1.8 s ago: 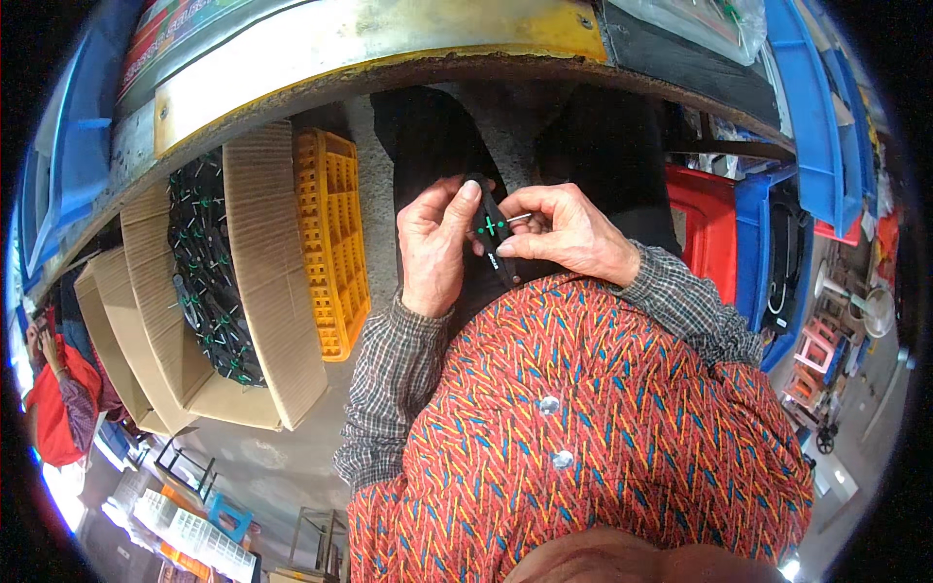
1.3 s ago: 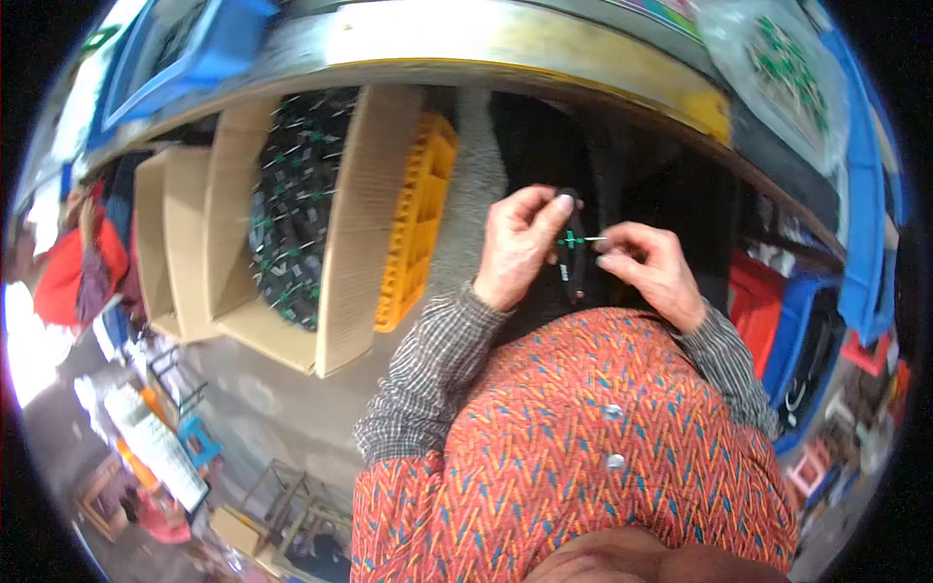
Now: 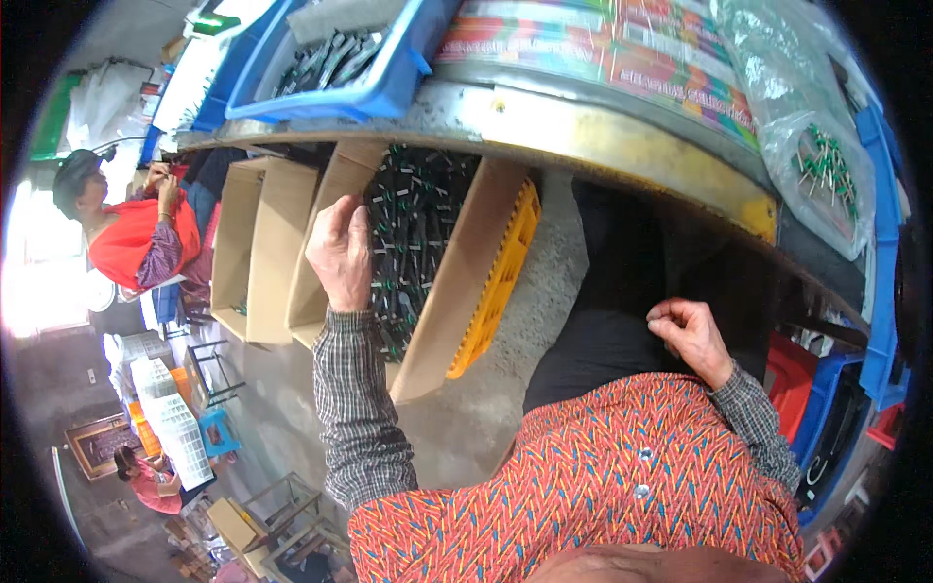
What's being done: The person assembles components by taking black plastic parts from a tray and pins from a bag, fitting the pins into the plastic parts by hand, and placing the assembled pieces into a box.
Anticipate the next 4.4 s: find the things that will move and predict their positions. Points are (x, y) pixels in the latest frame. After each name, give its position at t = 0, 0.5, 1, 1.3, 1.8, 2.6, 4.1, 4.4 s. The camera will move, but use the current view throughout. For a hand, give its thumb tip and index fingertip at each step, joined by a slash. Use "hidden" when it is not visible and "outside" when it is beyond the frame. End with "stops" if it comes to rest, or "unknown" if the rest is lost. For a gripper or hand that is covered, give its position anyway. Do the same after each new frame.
black plastic lever part: hidden hidden hidden hidden (338, 2) (569, 139) (670, 282) (662, 284)
left hand: (360, 208)/(356, 196) (315, 56)/(313, 48) (345, 64)/(340, 51) (338, 62)/(336, 56) (332, 22)/(330, 13) (569, 143)/(575, 131) (685, 295)/(680, 299) (677, 296)/(672, 300)
right hand: (657, 325)/(654, 325) (654, 321)/(653, 320) (657, 310)/(656, 306) (653, 308)/(651, 302) (737, 304)/(744, 292) (809, 189)/(819, 189) (729, 311)/(735, 312) (720, 307)/(721, 316)

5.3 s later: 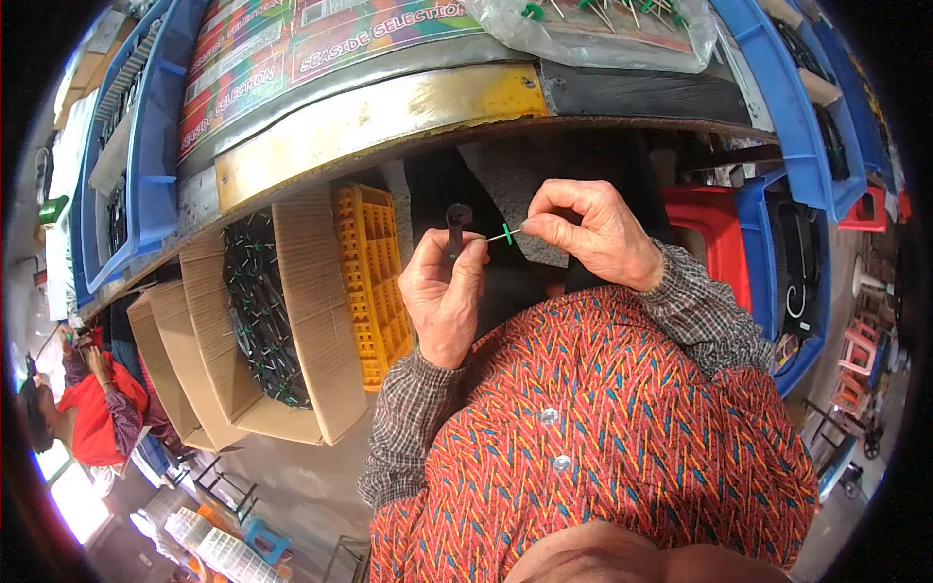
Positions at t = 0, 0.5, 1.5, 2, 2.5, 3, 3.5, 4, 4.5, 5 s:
black plastic lever part: (456, 239) (460, 239) (459, 243) (442, 261) (435, 281) (432, 292) (432, 290) (453, 303) (427, 298) (427, 297)
metal pin with green wheel: (507, 233) (507, 236) (511, 255) (505, 264) (496, 279) (484, 294) (479, 289) (485, 293) (478, 295) (472, 296)
left hand: (478, 242)/(477, 246) (483, 244)/(479, 246) (459, 259)/(459, 249) (444, 275)/(440, 256) (439, 292)/(438, 269) (431, 299)/(439, 282) (440, 300)/(441, 281) (448, 299)/(444, 286) (429, 305)/(433, 287) (433, 308)/(437, 291)
right hand: (530, 229)/(537, 230) (528, 238)/(539, 234) (515, 270)/(521, 252) (508, 281)/(517, 261) (498, 296)/(508, 273) (490, 307)/(499, 287) (484, 302)/(497, 283) (490, 305)/(499, 288) (484, 309)/(489, 289) (476, 313)/(493, 290)

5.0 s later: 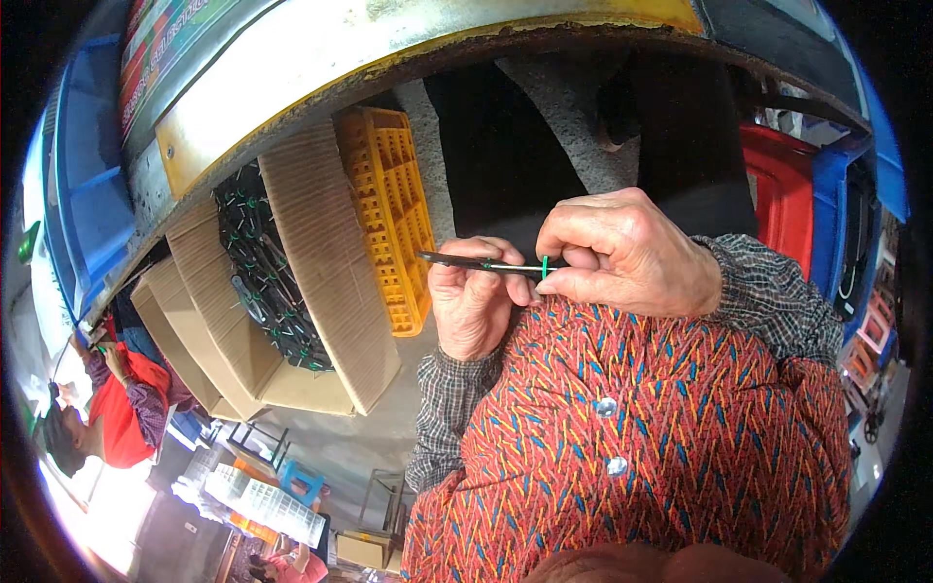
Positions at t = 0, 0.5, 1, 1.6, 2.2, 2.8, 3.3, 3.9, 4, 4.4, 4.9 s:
black plastic lever part: (477, 262) (481, 263) (490, 256) (510, 245) (516, 239) (520, 237) (519, 239) (506, 248) (505, 249) (512, 249) (522, 247)
metal pin with green wheel: (544, 268) (547, 265) (553, 263) (565, 260) (566, 254) (565, 251) (566, 245) (560, 243) (562, 244) (559, 245) (567, 243)
left hand: (487, 277)/(489, 252) (498, 273)/(492, 250) (504, 268)/(498, 246) (518, 265)/(512, 254) (522, 262)/(516, 254) (524, 259)/(517, 253) (526, 260)/(518, 254) (518, 256)/(519, 240) (518, 257)/(520, 241) (516, 250)/(517, 236) (524, 253)/(521, 240)
right hand: (550, 292)/(572, 260) (554, 280)/(563, 259) (556, 279)/(568, 254) (569, 253)/(571, 241) (572, 253)/(573, 237) (571, 251)/(564, 230) (562, 268)/(579, 248) (556, 262)/(570, 251) (558, 266)/(574, 249) (556, 264)/(573, 247) (569, 262)/(579, 231)

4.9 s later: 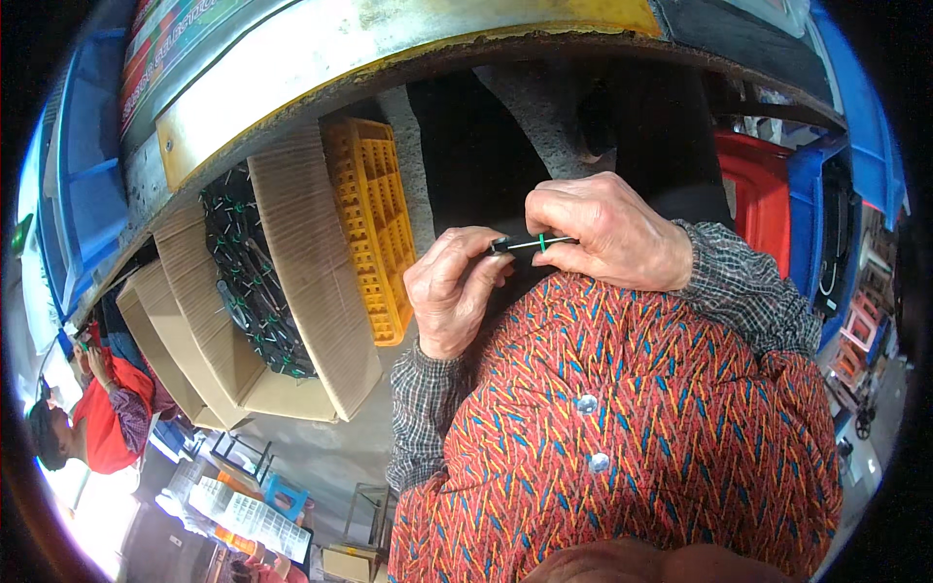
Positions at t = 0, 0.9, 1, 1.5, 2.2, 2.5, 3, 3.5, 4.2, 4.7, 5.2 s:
black plastic lever part: (499, 248) (500, 241) (499, 239) (504, 241) (502, 237) (499, 235) (492, 239) (480, 242) stops
metal pin with green wheel: (541, 242) (538, 240) (536, 241) (537, 239) (536, 240) (531, 234) (529, 237) (516, 247) stops
left hand: (501, 254)/(498, 241) (500, 259)/(492, 242) (499, 258)/(491, 242) (499, 256)/(491, 240) (499, 255)/(492, 241) (497, 254)/(490, 240) (491, 256)/(485, 242) (485, 258)/(481, 242) stops
right hand: (544, 260)/(552, 230) (535, 265)/(547, 259) (532, 267)/(546, 252) (533, 264)/(545, 254) (534, 271)/(547, 242) (526, 259)/(534, 229) (525, 260)/(540, 253) (519, 260)/(535, 265) (518, 266)/(529, 234) (516, 272)/(533, 241) (520, 263)/(524, 242)

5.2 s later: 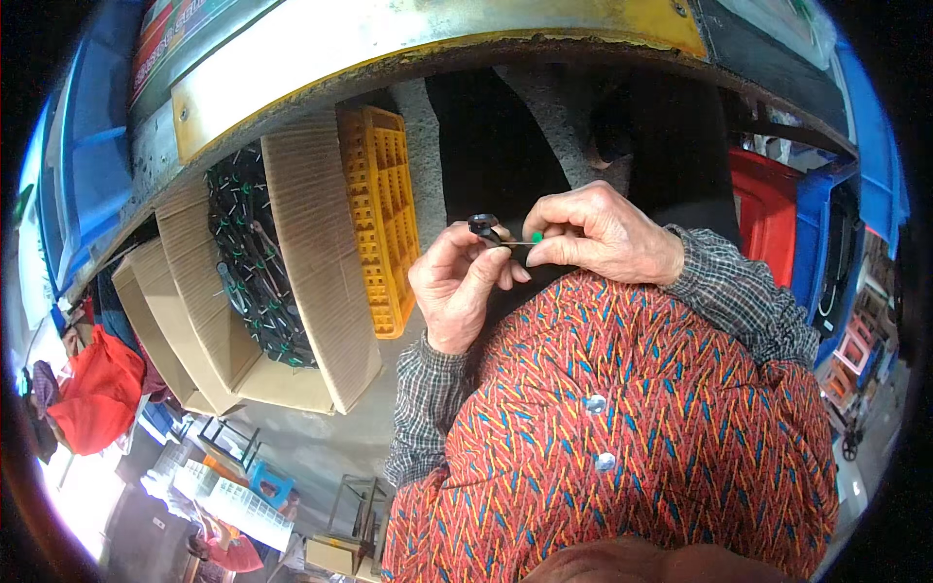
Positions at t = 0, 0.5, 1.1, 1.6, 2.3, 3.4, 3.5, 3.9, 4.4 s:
black plastic lever part: (491, 235) (489, 233) (489, 231) (496, 231) (536, 223) (559, 236) stops
metal pin with green wheel: (536, 240) (534, 241) (534, 236) (538, 234) (563, 235) (577, 221) stops
left hand: (499, 251)/(498, 233) (499, 249)/(494, 229) (499, 248)/(494, 228) (503, 247)/(496, 226) (539, 254)/(528, 232) (552, 246)/(541, 233) stops
right hand: (536, 263)/(541, 243) (537, 269)/(539, 231) (535, 259)/(538, 235) (536, 254)/(551, 225) (556, 259)/(565, 231) (581, 249)/(570, 220) stops

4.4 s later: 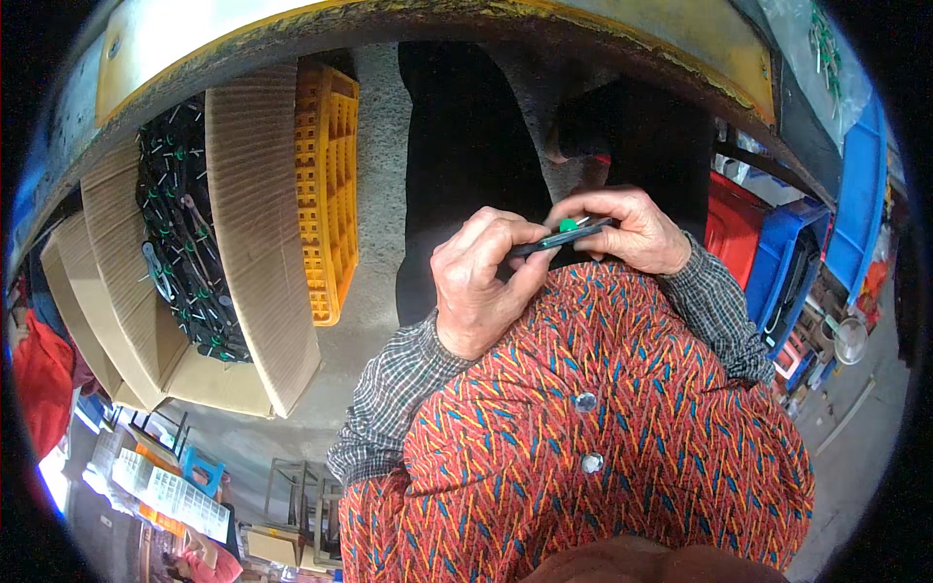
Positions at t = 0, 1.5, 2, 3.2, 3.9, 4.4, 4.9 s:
metal pin with green wheel: (567, 226) (567, 227) (568, 227) (570, 227) (579, 228) (582, 245) (595, 246)
left hand: (541, 251)/(538, 234) (543, 251)/(537, 235) (542, 249)/(537, 234) (542, 250)/(536, 233) (541, 248)/(536, 235) (579, 256)/(588, 227) (581, 248)/(582, 232)
right hand: (572, 252)/(557, 225) (571, 241)/(556, 234) (571, 237)/(555, 231) (580, 232)/(576, 230) (590, 228)/(585, 233) (599, 248)/(596, 239) (622, 250)/(616, 226)

